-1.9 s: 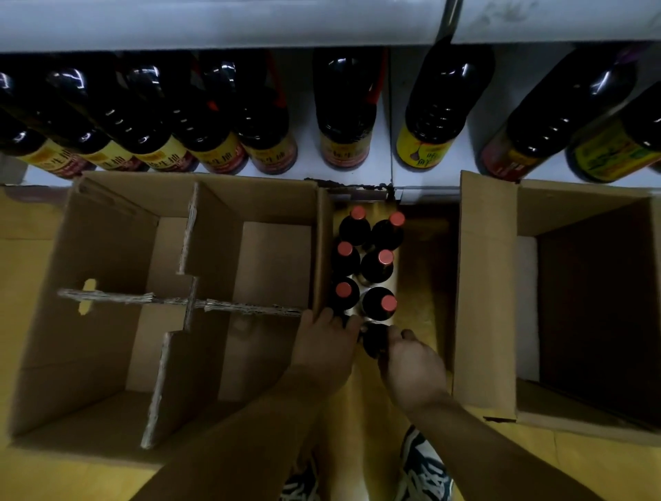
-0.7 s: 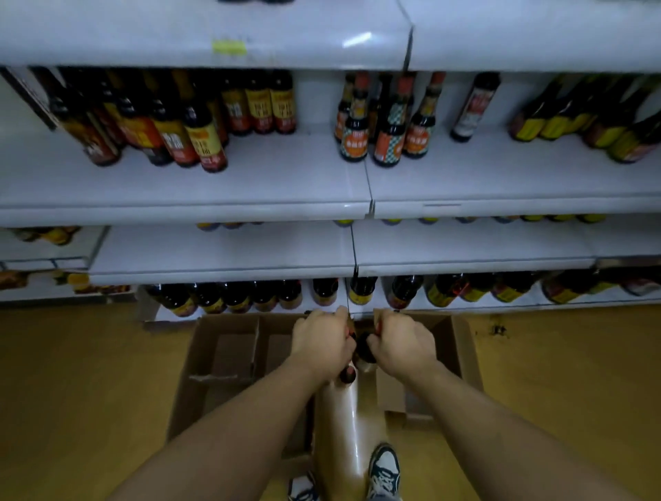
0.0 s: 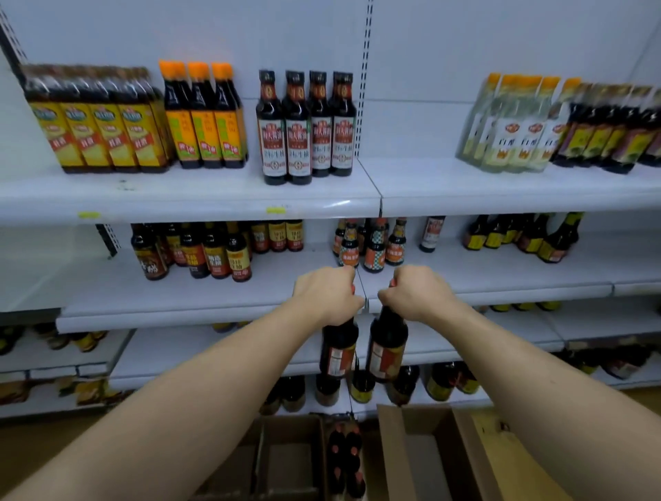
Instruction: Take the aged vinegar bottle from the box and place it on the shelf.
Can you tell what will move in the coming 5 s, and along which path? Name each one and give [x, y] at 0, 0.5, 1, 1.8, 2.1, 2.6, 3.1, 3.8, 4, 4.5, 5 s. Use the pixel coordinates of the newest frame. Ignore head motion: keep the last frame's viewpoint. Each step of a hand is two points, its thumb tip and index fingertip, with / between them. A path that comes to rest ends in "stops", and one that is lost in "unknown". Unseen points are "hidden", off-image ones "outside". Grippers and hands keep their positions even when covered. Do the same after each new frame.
dark vinegar bottle with red cap: [339, 341] [355, 271] [416, 211] [449, 136] [440, 130] [431, 135] [424, 137] [419, 138] [415, 137] [404, 131] [395, 128]
dark vinegar bottle with red cap: [387, 342] [411, 269] [456, 205] [485, 134] [478, 128] [466, 132] [464, 132] [454, 134] [451, 132] [438, 127] [424, 122]
left hand: [360, 292]/[348, 288] [377, 208]/[361, 206] [421, 156]/[411, 156] [460, 73]/[449, 80] [446, 78]/[435, 84] [432, 91]/[427, 93] [432, 92]/[421, 81] [432, 170]/[401, 162] [424, 172]/[398, 161] [412, 165]/[391, 155] [401, 157]/[381, 150]
right hand: [384, 290]/[400, 293] [405, 206]/[419, 210] [446, 155]/[453, 159] [475, 82]/[487, 82] [472, 78]/[482, 81] [459, 91]/[467, 91] [449, 97]/[463, 100] [436, 167]/[449, 149] [433, 164]/[445, 147] [422, 159]/[432, 145] [411, 152]/[420, 140]

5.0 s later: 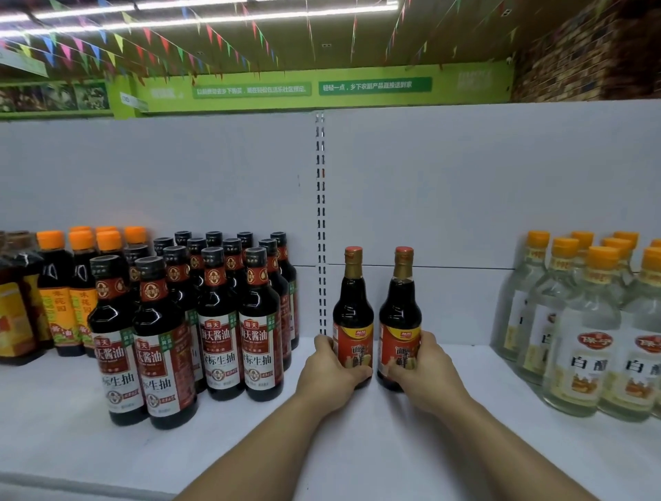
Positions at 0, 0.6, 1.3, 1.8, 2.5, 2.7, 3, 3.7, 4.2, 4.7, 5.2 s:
dark vinegar bottle with red cap: [353, 322] [349, 305] [351, 300] [352, 299] [349, 303] [349, 303] [349, 303] [349, 303] hidden hidden hidden
dark vinegar bottle with red cap: [400, 322] [391, 304] [387, 298] [387, 299] [385, 304] [385, 304] [385, 304] [385, 304] hidden hidden hidden
left hand: [371, 368]/[341, 347] [364, 347]/[343, 329] [362, 340]/[346, 325] [363, 340]/[350, 329] [342, 372]/[322, 355] [314, 397]/[300, 375] outside/[204, 458] outside outside outside outside
right hand: [384, 365]/[405, 340] [375, 343]/[398, 322] [371, 334]/[395, 316] [369, 337]/[395, 322] [365, 385]/[389, 397] [347, 402]/[372, 418] [271, 490]/[298, 488] outside outside outside outside

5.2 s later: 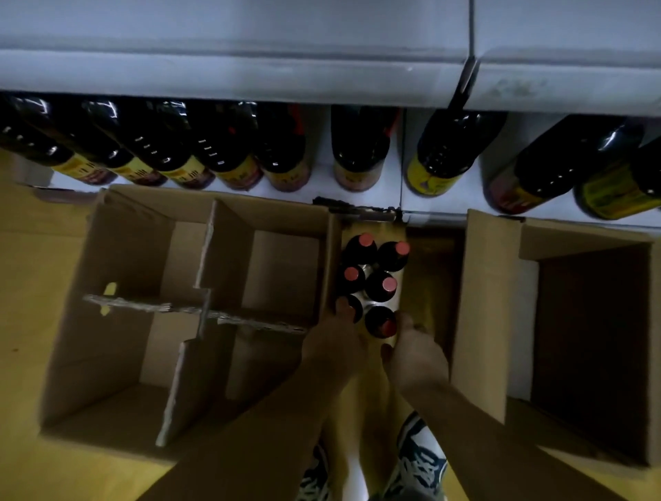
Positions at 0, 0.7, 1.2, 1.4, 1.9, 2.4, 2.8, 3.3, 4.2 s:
dark vinegar bottle with red cap: [348, 309] [354, 312] [360, 317] [365, 323] [369, 335] [378, 357] [404, 426] hidden hidden
dark vinegar bottle with red cap: [381, 322] [378, 320] [386, 327] [390, 330] [397, 340] [412, 362] [444, 405] outside hidden
left hand: [362, 332]/[342, 292] [356, 317]/[346, 294] [359, 319]/[347, 301] [365, 323]/[347, 296] [372, 339]/[358, 319] [384, 354]/[359, 337] [404, 409]/[379, 372] unknown
right hand: [393, 343]/[398, 311] [393, 334]/[386, 311] [402, 340]/[398, 324] [407, 343]/[404, 328] [419, 355]/[413, 337] [430, 376]/[431, 353] [475, 428]/[483, 399] unknown

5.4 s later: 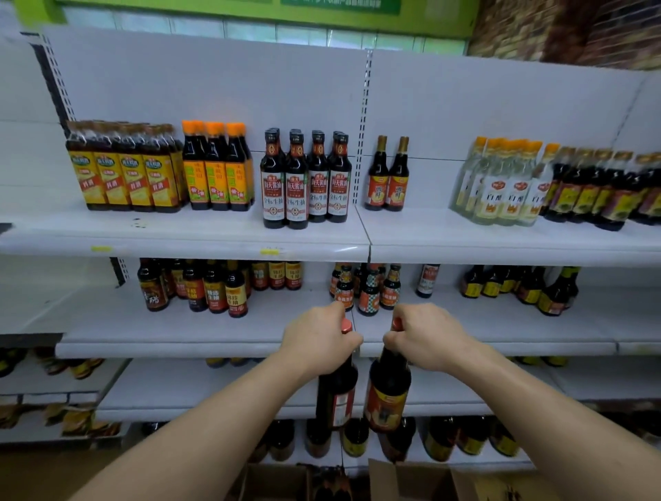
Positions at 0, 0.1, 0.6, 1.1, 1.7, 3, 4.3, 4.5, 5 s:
dark vinegar bottle with red cap: [337, 384] [338, 377] [356, 329] [398, 264] [427, 218] [411, 193] [406, 195] stops
dark vinegar bottle with red cap: [388, 384] [388, 377] [401, 326] [439, 250] [472, 199] [452, 186] [439, 185] [435, 182] [427, 176]
left hand: [356, 330]/[341, 327] [358, 321]/[343, 318] [376, 270]/[362, 269] [409, 216]/[396, 217] [439, 168]/[425, 172] [422, 151]/[412, 153] [415, 200]/[402, 187] stops
right hand: [384, 331]/[401, 331] [386, 322]/[402, 324] [403, 276]/[418, 281] [435, 216]/[448, 219] [463, 162]/[472, 168] [446, 155]/[454, 160] [427, 203]/[439, 195] [424, 199]/[435, 192] [419, 192]/[429, 186]

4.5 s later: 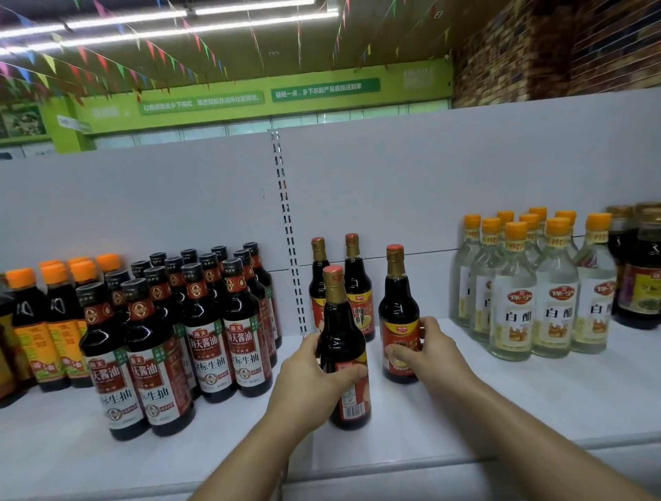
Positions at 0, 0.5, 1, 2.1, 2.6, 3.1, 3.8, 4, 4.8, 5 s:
dark vinegar bottle with red cap: [343, 353] [341, 348] [341, 349] [337, 348] [336, 337] [329, 321] [325, 311] stops
dark vinegar bottle with red cap: [399, 318] [392, 299] [389, 291] stops
left hand: [360, 365]/[338, 334] [358, 358]/[336, 328] [357, 359]/[339, 332] [345, 340]/[322, 322] [327, 329]/[317, 319] [299, 353]/[307, 324] [304, 368]/[306, 347] [303, 374]/[304, 354] [252, 426]/[249, 382] [212, 479]/[215, 419]
right hand: [387, 348]/[409, 324] [384, 322]/[403, 304] [381, 313]/[397, 298] [358, 341]/[359, 331] [337, 351]/[339, 327] [324, 335]/[338, 316] [319, 323]/[338, 307] [319, 322]/[337, 307] [322, 394]/[329, 367] [300, 434]/[310, 399]

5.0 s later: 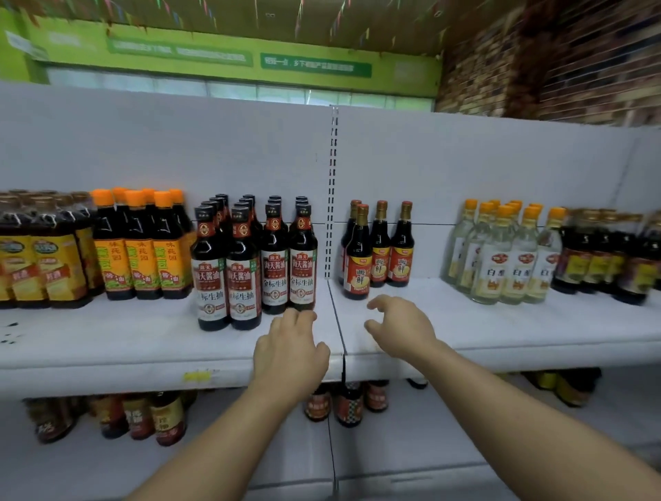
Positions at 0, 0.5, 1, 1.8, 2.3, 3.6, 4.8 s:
left hand: [319, 336]/[312, 306] [298, 477]/[296, 438] outside outside outside outside outside
right hand: [370, 319]/[370, 302] [354, 454]/[363, 425] outside outside outside outside outside

